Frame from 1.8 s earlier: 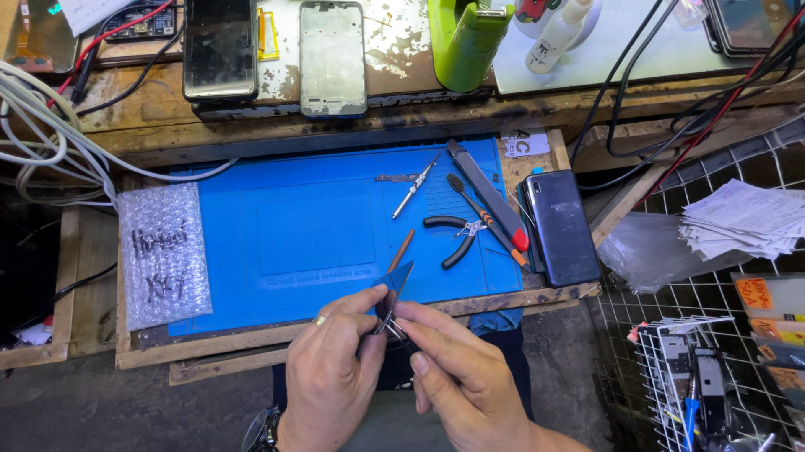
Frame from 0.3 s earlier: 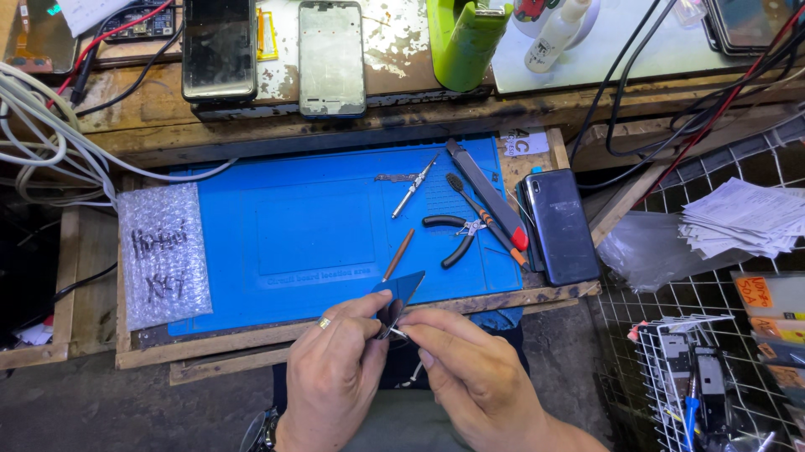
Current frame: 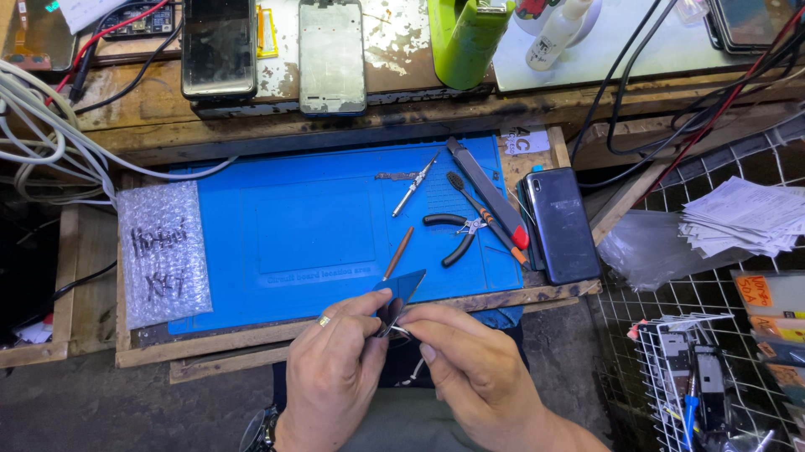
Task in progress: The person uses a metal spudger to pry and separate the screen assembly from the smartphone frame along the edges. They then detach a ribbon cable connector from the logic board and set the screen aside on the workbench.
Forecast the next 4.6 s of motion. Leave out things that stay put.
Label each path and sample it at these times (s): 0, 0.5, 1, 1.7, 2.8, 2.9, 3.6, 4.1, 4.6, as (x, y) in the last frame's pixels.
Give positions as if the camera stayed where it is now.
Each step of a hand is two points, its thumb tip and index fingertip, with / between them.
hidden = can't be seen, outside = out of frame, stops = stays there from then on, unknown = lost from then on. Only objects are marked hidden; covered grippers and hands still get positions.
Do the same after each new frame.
dark smartphone screen assembly: (396, 301) (397, 302) (394, 300) (376, 294) (373, 335) (372, 330) (373, 318) (366, 321) (360, 306)
small thin metal prying tool: (400, 330) (404, 329) (407, 333) (467, 302) hidden hidden (454, 351) (415, 339) (394, 373)
left hand: (382, 333)/(373, 326) (383, 330)/(374, 323) (381, 330)/(371, 322) (365, 320)/(353, 315) (359, 312)/(351, 286) (359, 303)/(351, 276) (371, 278)/(366, 254) (360, 277)/(356, 253) (342, 262)/(333, 244)
right hand: (426, 351)/(407, 330) (430, 345)/(416, 328) (430, 347)/(414, 331) (482, 316)/(463, 292) (494, 312)/(479, 303) (484, 319)/(473, 312) (451, 366)/(439, 337) (425, 352)/(423, 339) (402, 381)/(390, 365)

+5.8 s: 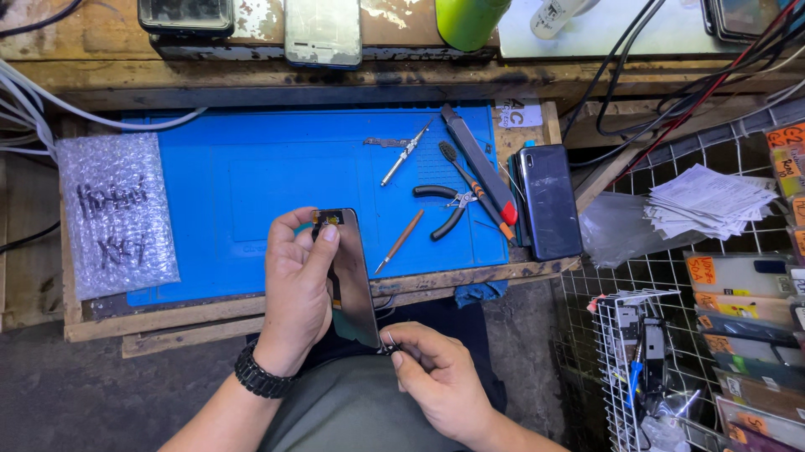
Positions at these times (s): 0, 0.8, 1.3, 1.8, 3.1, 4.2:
small thin metal prying tool: (387, 348) (386, 345) (392, 344) (395, 339) (400, 334) (404, 326)
left hand: (329, 230)/(320, 210) (329, 234)/(316, 214) (339, 236)/(323, 214) (341, 238)/(325, 217) (340, 241)/(325, 218) (338, 246)/(312, 204)
right hand: (397, 359)/(383, 338) (396, 351)/(384, 336) (397, 348)/(384, 331) (402, 345)/(390, 329) (408, 340)/(394, 320) (407, 334)/(395, 315)

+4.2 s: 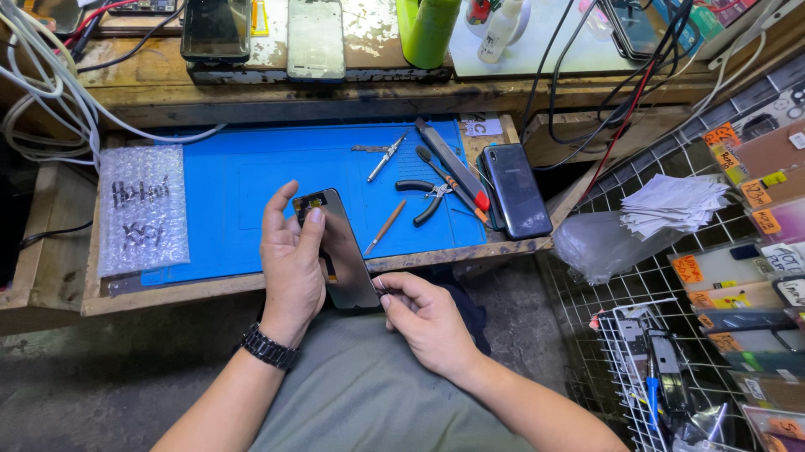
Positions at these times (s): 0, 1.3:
right hand: (384, 301)/(373, 287) (392, 316)/(378, 298)

